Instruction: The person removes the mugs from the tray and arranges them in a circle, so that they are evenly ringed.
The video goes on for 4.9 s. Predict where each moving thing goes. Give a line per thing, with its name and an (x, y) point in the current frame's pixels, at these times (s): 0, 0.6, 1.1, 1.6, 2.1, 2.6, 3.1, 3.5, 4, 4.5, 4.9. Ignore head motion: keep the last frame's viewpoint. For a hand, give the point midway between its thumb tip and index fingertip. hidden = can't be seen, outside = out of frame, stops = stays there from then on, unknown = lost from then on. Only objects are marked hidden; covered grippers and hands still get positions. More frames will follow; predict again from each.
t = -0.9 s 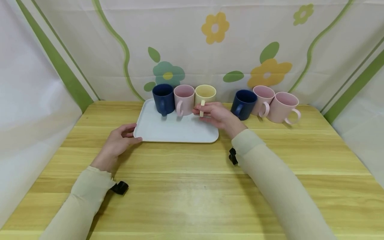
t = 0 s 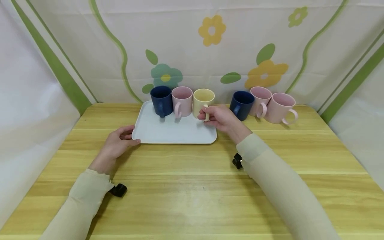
pale yellow mug: (203, 103) (205, 106) (215, 109) (237, 114) (261, 120) (279, 124) (284, 125) stops
right hand: (200, 109) (204, 112) (218, 120) (242, 128) (267, 134) (283, 134) (289, 134) (289, 133) (291, 132) stops

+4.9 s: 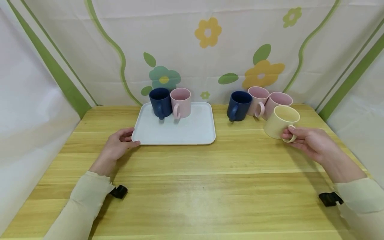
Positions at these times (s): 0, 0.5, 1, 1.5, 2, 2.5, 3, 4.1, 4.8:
right hand: (290, 131) (304, 128) (302, 120) (272, 115) (241, 112) (215, 114) (193, 114) (179, 113) (173, 112)

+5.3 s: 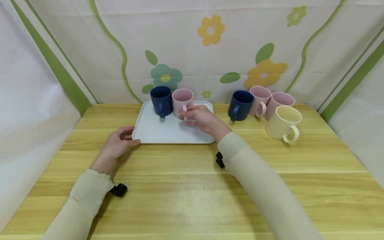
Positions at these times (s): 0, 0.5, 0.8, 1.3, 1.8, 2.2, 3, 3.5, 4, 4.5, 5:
pink mug: (183, 103) (184, 108) (185, 110) (190, 109) (201, 111) (213, 117) (240, 125) (248, 124) (248, 123) stops
right hand: (180, 112) (183, 116) (186, 117) (193, 118) (206, 122) (218, 127) (246, 134) (253, 130) (252, 129) stops

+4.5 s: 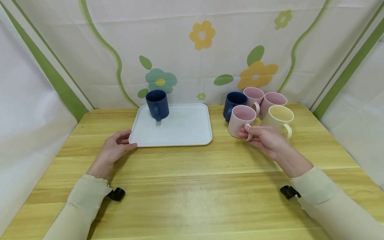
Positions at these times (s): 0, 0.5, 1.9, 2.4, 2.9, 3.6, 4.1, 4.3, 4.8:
right hand: (244, 128) (243, 128) (233, 123) (212, 121) (191, 116) (170, 114) (162, 115) (160, 115) (158, 114)

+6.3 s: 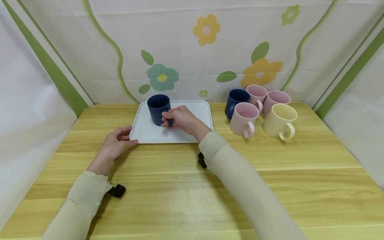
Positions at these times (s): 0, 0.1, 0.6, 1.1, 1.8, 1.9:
dark blue mug: (159, 110) (160, 110) (162, 108) (177, 106) (192, 107) hidden
right hand: (160, 117) (161, 116) (167, 116) (182, 117) (198, 120) unknown

